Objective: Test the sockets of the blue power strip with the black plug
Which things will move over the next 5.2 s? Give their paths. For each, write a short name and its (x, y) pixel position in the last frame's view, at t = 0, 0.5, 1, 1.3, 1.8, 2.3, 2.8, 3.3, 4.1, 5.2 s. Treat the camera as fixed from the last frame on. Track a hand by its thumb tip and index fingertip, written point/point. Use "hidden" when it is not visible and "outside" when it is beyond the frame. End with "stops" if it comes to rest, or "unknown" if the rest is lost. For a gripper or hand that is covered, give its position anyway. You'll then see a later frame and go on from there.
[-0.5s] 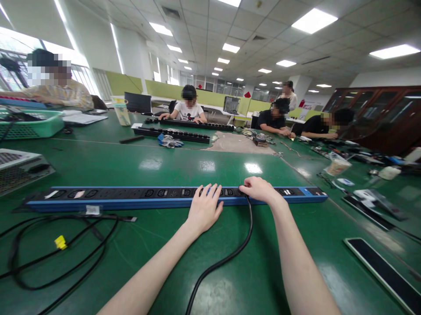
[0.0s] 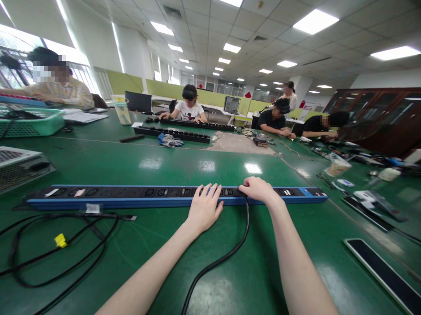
black plug with thick power cord: (242, 190) (241, 191) (241, 191) (241, 190) (241, 190) (242, 189) (261, 170) (285, 173) (231, 174) hidden
left hand: (223, 201)/(224, 186) (223, 201)/(224, 187) (223, 202)/(225, 187) (223, 201)/(224, 186) (223, 202)/(225, 186) (223, 201)/(226, 186) (224, 201)/(225, 186) (227, 201)/(228, 188) (238, 179)/(241, 186) (216, 183)/(215, 178)
right hand: (241, 187)/(248, 192) (239, 188)/(244, 194) (240, 188)/(243, 193) (239, 188)/(243, 194) (240, 187)/(243, 194) (241, 186)/(245, 193) (263, 167)/(265, 178) (286, 171)/(288, 171) (271, 179)/(267, 165) unknown

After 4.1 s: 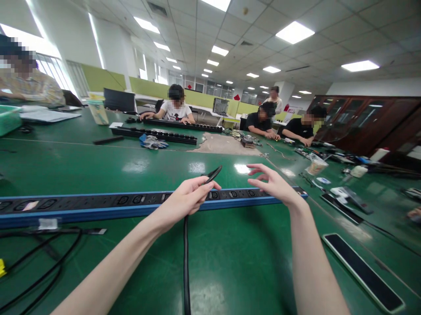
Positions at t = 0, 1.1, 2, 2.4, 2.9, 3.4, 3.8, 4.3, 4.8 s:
black plug with thick power cord: (208, 178) hidden (244, 185) (243, 185) (242, 185) (242, 186) (242, 187) (242, 190) (241, 192)
left hand: (215, 183)/(219, 190) (198, 187)/(198, 182) (194, 194)/(193, 196) stops

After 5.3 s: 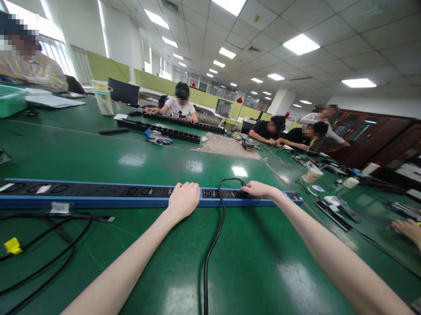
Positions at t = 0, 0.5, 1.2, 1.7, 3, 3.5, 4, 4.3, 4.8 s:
black plug with thick power cord: (244, 192) (243, 189) (244, 190) (241, 191) (277, 188) (299, 183) (325, 187) (274, 190) (265, 190)
right hand: (241, 188)/(248, 195) (239, 183)/(248, 188) (239, 184)/(248, 187) (239, 183)/(248, 186) (281, 185)/(280, 183) (304, 181)/(304, 185) (318, 181)/(318, 185) (274, 186)/(277, 189) (263, 187)/(268, 189)

